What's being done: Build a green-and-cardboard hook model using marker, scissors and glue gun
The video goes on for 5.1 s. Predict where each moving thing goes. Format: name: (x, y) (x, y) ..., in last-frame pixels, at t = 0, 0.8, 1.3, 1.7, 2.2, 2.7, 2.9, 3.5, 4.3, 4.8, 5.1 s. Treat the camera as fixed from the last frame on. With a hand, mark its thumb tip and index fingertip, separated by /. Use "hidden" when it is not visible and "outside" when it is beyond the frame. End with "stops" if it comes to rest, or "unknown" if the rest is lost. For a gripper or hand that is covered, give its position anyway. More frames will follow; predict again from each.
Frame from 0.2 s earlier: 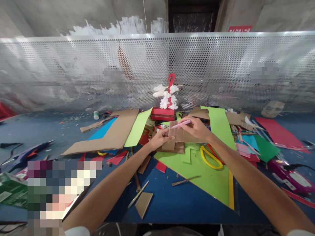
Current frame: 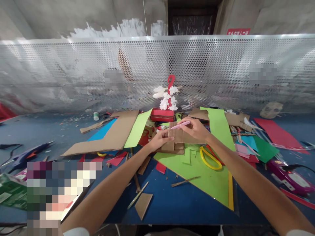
pink marker pen: (180, 125) (180, 125) (185, 121) (193, 112) (184, 121) (180, 124) (180, 126) (183, 123) (201, 107) (193, 146) (193, 149)
notched brown cardboard sheet: (183, 134) (183, 135) (184, 134) (184, 134) (184, 135) (183, 135) (183, 135) (183, 135) (171, 119) (167, 119) (180, 124)
left hand: (175, 139)/(177, 133) (175, 140)/(177, 132) (175, 140)/(177, 134) (175, 140)/(176, 134) (175, 141)/(177, 133) (175, 140)/(177, 133) (175, 140)/(177, 133) (175, 141)/(177, 133) (166, 125)/(164, 119) (164, 130)/(161, 123) (176, 139)/(172, 130)
right hand: (181, 126)/(178, 126) (180, 127)/(178, 125) (185, 121)/(183, 122) (192, 112)/(190, 112) (184, 121)/(182, 121) (181, 125)/(178, 125) (181, 126)/(178, 125) (183, 124)/(180, 123) (199, 113)/(194, 106) (190, 152)/(187, 145) (189, 137)/(187, 135)

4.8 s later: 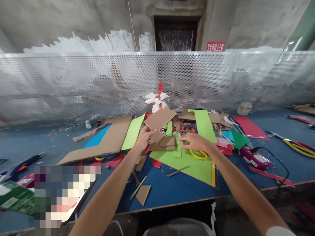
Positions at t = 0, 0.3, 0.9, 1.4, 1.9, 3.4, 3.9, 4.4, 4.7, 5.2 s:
notched brown cardboard sheet: (159, 121) (170, 125) (174, 133) (161, 127) (158, 125) (152, 119) (153, 119) stops
scissors with yellow and red handles: (195, 150) (195, 150) (195, 150) (195, 150) (194, 145) (177, 141) stops
left hand: (157, 131)/(155, 126) (168, 138)/(164, 130) (171, 139)/(172, 131) (162, 133)/(158, 128) (159, 130)/(155, 127) (155, 124)/(149, 121) (155, 125)/(150, 121) (155, 125)/(150, 121) (155, 124)/(150, 122) (157, 125)/(153, 122)
right hand: (180, 147)/(178, 142) (178, 135)/(177, 133) unknown

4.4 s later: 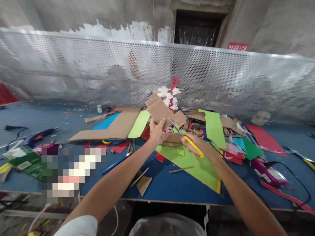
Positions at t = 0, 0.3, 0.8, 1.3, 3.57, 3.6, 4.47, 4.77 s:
notched brown cardboard sheet: (163, 112) (163, 112) (164, 111) (165, 111) (169, 115) (169, 115) (170, 114) (168, 116)
scissors with yellow and red handles: (185, 136) (185, 137) (184, 136) (183, 136) (186, 135) (186, 135) (188, 136) (195, 137)
left hand: (165, 118)/(159, 114) (165, 117)/(160, 114) (167, 118)/(163, 115) (168, 118)/(163, 115) (173, 122)/(169, 119) (173, 122)/(169, 119) (172, 121)/(168, 118) (167, 119)/(165, 118)
right hand: (180, 141)/(183, 144) (179, 138)/(185, 144) (179, 138)/(185, 143) (179, 137)/(183, 143) (179, 136)/(185, 136) (179, 136)/(185, 137) (181, 137)/(188, 143) (187, 139)/(191, 142)

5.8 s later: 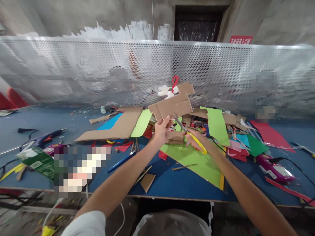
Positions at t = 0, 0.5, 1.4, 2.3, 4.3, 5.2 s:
notched brown cardboard sheet: (172, 105) (172, 105) (173, 106) (174, 108) hidden (160, 122)
scissors with yellow and red handles: (190, 134) (193, 132) (193, 133) (192, 133) (210, 126) (210, 127)
small cardboard rectangle: hidden hidden hidden hidden (177, 136) (189, 118)
right hand: (183, 136)/(183, 137) (186, 133)/(187, 134) (186, 134)/(188, 135) (186, 134)/(188, 137) (208, 119)/(202, 126) (206, 120)/(201, 127)

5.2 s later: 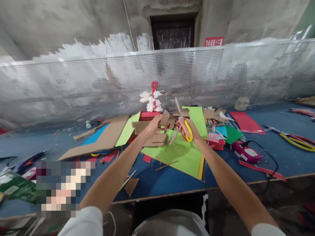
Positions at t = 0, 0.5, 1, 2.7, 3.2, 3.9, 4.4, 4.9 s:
scissors with yellow and red handles: (185, 124) (172, 132) (171, 133) (170, 135) (175, 128) (176, 128) (173, 130) (172, 132)
small cardboard rectangle: (165, 119) (151, 124) (147, 125) (146, 126) (156, 132) (159, 129) (148, 125) (148, 126)
left hand: (164, 116)/(168, 118) (153, 124)/(155, 122) (153, 124)/(152, 122) (151, 124)/(152, 122) (164, 132)/(162, 128) (164, 130)/(165, 129) (153, 124)/(153, 124) (154, 124)/(154, 124)
right hand: (179, 118)/(178, 125) (165, 134)/(169, 136) (165, 136)/(170, 139) (162, 136)/(171, 141) (167, 125)/(170, 130) (163, 128)/(166, 128) (168, 135)/(172, 134) (166, 136)/(172, 139)

